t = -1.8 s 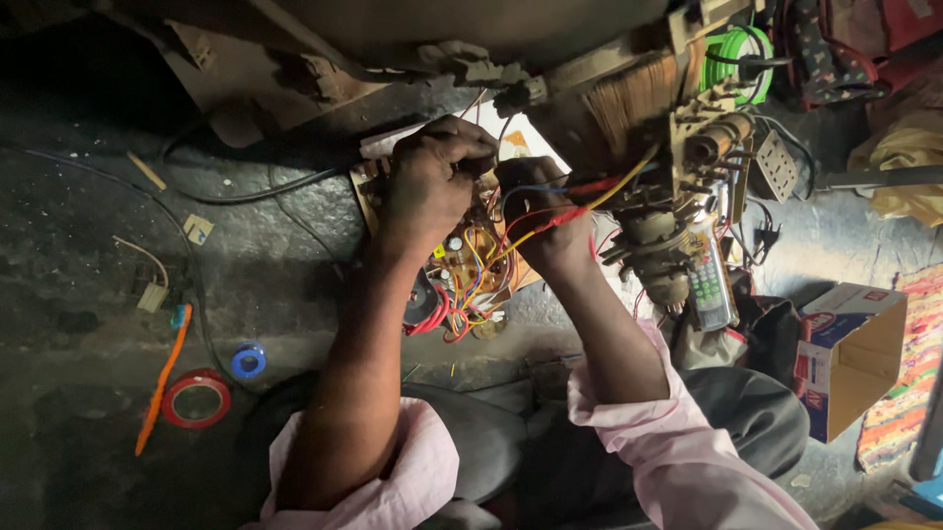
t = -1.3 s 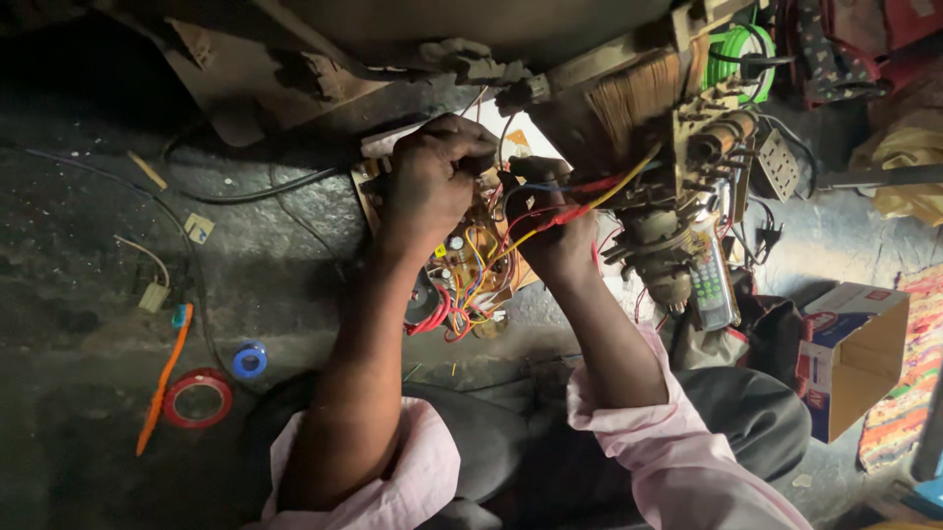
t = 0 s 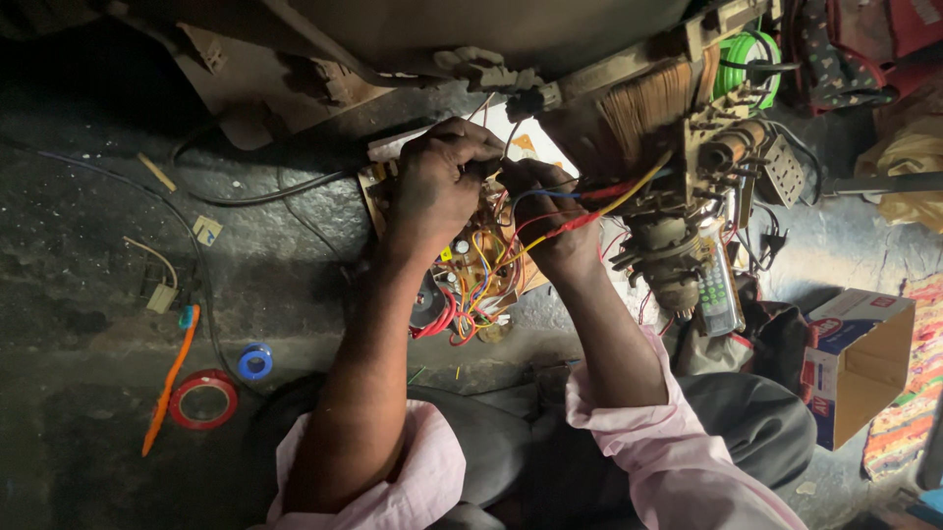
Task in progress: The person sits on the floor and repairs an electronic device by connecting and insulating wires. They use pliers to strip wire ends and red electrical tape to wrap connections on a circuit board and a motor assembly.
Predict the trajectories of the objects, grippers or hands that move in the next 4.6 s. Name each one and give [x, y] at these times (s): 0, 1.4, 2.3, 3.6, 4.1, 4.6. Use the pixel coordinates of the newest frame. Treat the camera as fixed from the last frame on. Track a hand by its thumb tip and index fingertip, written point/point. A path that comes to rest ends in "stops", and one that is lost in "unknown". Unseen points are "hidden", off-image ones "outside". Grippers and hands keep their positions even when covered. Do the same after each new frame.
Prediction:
small metal pliers: hidden hidden hidden [596, 381] [596, 381] [567, 390]
left hand: [480, 177]/[500, 156] [491, 170]/[501, 152] [496, 157]/[501, 145] [427, 162]/[432, 142] unknown
right hand: [523, 188]/[515, 173] [514, 189]/[517, 169] [518, 213]/[517, 216] [660, 303]/[671, 286] [621, 335]/[620, 323] [572, 370]/[577, 359]

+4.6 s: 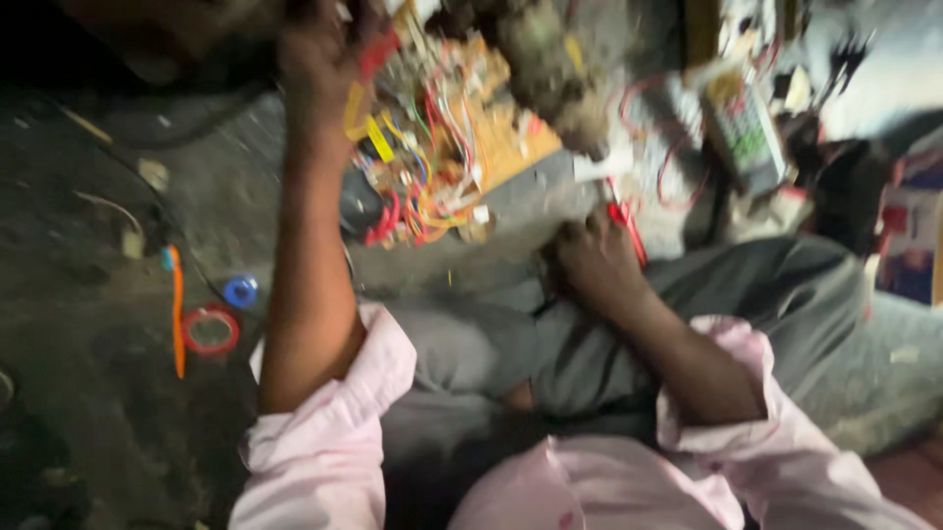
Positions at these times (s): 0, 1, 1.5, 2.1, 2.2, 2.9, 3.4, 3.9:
small metal pliers: [551, 277] [260, 399] [518, 75] [423, 8] [423, 9] [441, 10] [444, 9] outside
left hand: [370, 6]/outside outside outside outside outside outside [403, 7]/outside outside
right hand: [560, 256]/[565, 244] [336, 386]/[285, 350] [526, 99]/[550, 63] [447, 55]/outside [446, 56]/outside [464, 60]/[450, 28] [459, 62]/[451, 29] [462, 51]/[450, 28]

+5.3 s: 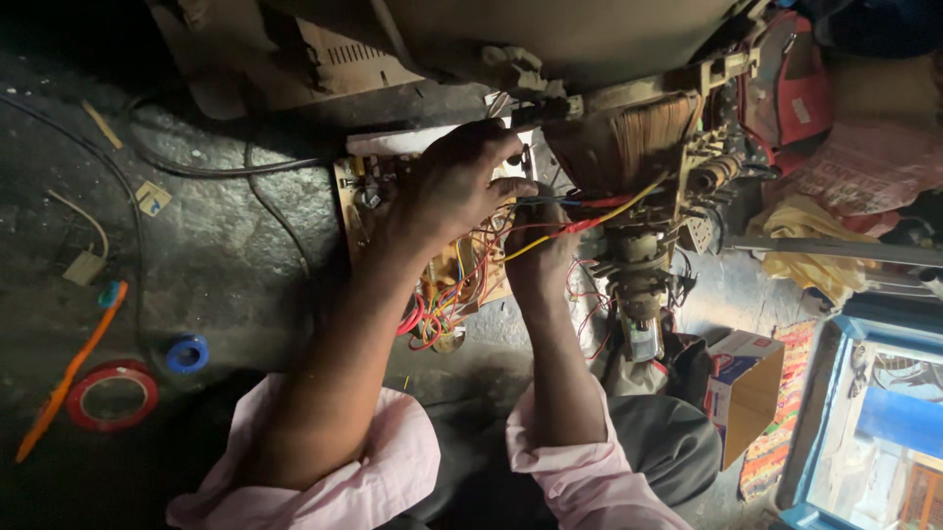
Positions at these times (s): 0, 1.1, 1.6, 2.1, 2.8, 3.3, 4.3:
small metal pliers: [532, 177] [530, 173] [524, 175] [523, 172] [555, 260] [468, 370] [484, 370]
left hand: [534, 192]/[525, 133] [532, 192]/[519, 137] [531, 187]/[511, 149] [535, 190]/[519, 140] [520, 166]/[523, 143] [494, 152]/[498, 135] [482, 132]/[465, 126]
right hand: [523, 207]/[525, 202] [519, 208]/[517, 191] [519, 210]/[516, 204] [520, 208]/[522, 206] [583, 242]/[574, 257] [494, 387]/[490, 359] [530, 237]/[522, 228]

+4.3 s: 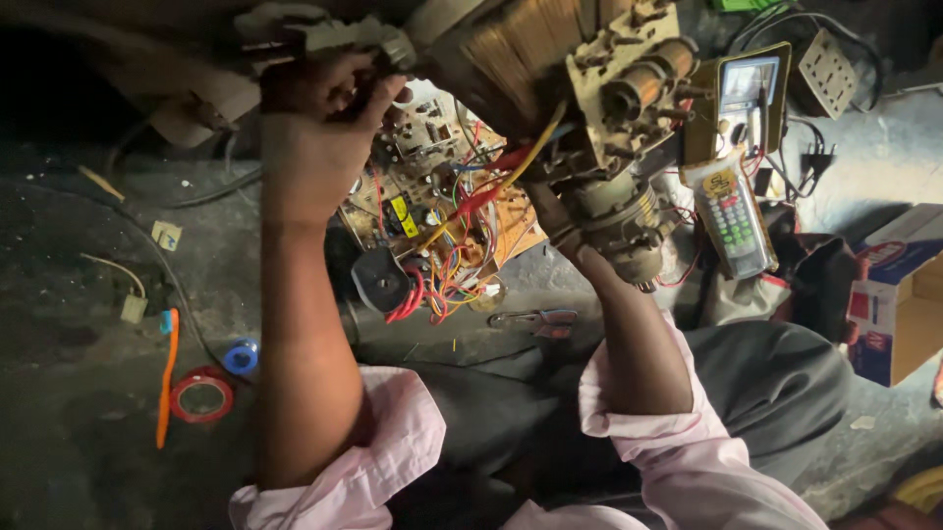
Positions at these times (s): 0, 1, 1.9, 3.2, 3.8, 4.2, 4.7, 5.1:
thin reddish wire: hidden hidden [382, 47] [393, 53] [403, 56] [412, 56] [424, 57] [413, 57]
thin black wire: [463, 127] [443, 129] [417, 125] [423, 122] [423, 122] [436, 124] [431, 118] [420, 121]
left hand: [400, 86]/[382, 84] [364, 68]/[347, 74] [361, 66]/[360, 48] [393, 92]/[377, 73] [424, 102]/[421, 88] [434, 96]/[427, 78] [441, 102]/[430, 84] [436, 101]/[424, 88]
right hand: [527, 181]/[518, 171] [474, 196]/[468, 176] [381, 237]/[366, 221] [631, 129]/[605, 116] [503, 194]/[496, 199] [488, 215]/[476, 207] [473, 195]/[465, 169] [484, 165]/[480, 171]

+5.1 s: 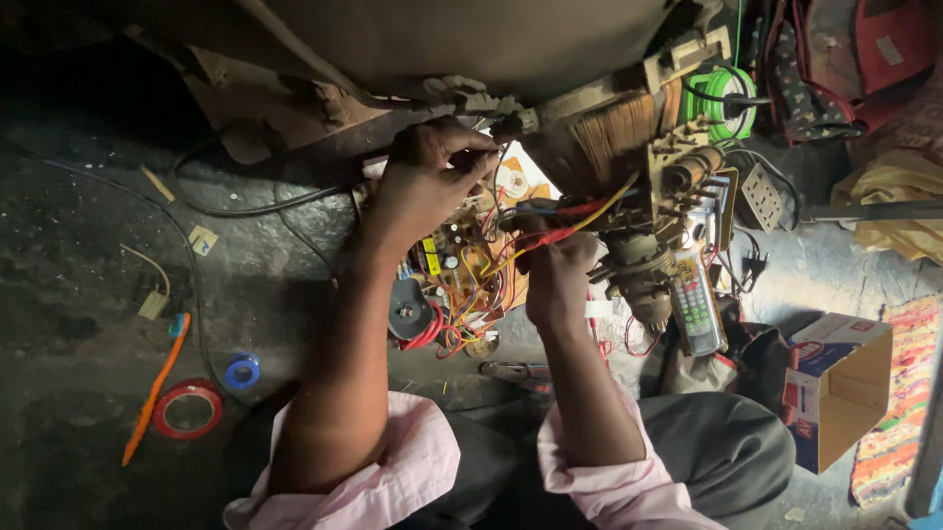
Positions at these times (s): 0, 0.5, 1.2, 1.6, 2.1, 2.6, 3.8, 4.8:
thin black wire: [497, 174] [501, 157] stops
left hand: [495, 163]/[485, 151] [502, 179]/[492, 169] [496, 184]/[486, 167] [487, 186]/[496, 173] [485, 188]/[495, 180] [483, 180]/[496, 176] stops
right hand: [525, 218]/[517, 223] [504, 208]/[496, 201] [510, 207]/[527, 183] [519, 198]/[519, 179] [529, 205]/[537, 194] [512, 209]/[512, 187] [518, 206]/[527, 187] [514, 193]/[516, 207]

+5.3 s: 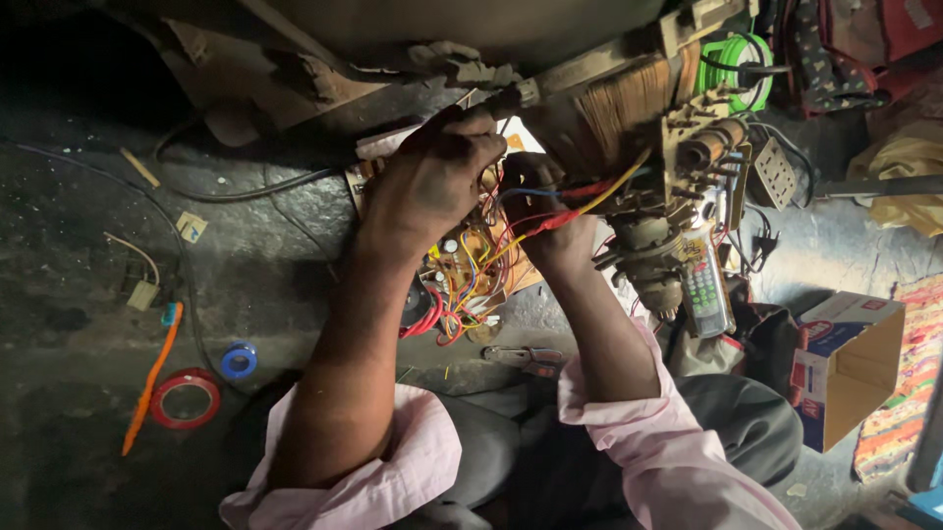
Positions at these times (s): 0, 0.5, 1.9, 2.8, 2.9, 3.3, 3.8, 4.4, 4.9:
red electrical tape roll: [184, 399] [184, 399] [184, 399] [184, 399] [184, 399] [184, 399] [184, 399] [151, 435] [557, 397]
thin reddish wire: [466, 100] [469, 99] [473, 147] hidden hidden hidden hidden hidden hidden
thin black wire: [502, 132] [504, 131] [508, 163] hidden hidden hidden hidden hidden hidden
left hand: [478, 159]/[493, 152] [478, 163]/[500, 151] [442, 207]/[455, 180] [392, 223]/[400, 223] [390, 219]/[394, 229] [392, 213]/[384, 225] unknown
right hand: [513, 194]/[517, 181] [518, 189]/[526, 164] [451, 287]/[444, 257] [581, 312]/[583, 290] [619, 328]/[623, 305] [565, 361]/[561, 344] [583, 352]/[594, 328] [575, 369]/[585, 343] [603, 454]/[636, 391]

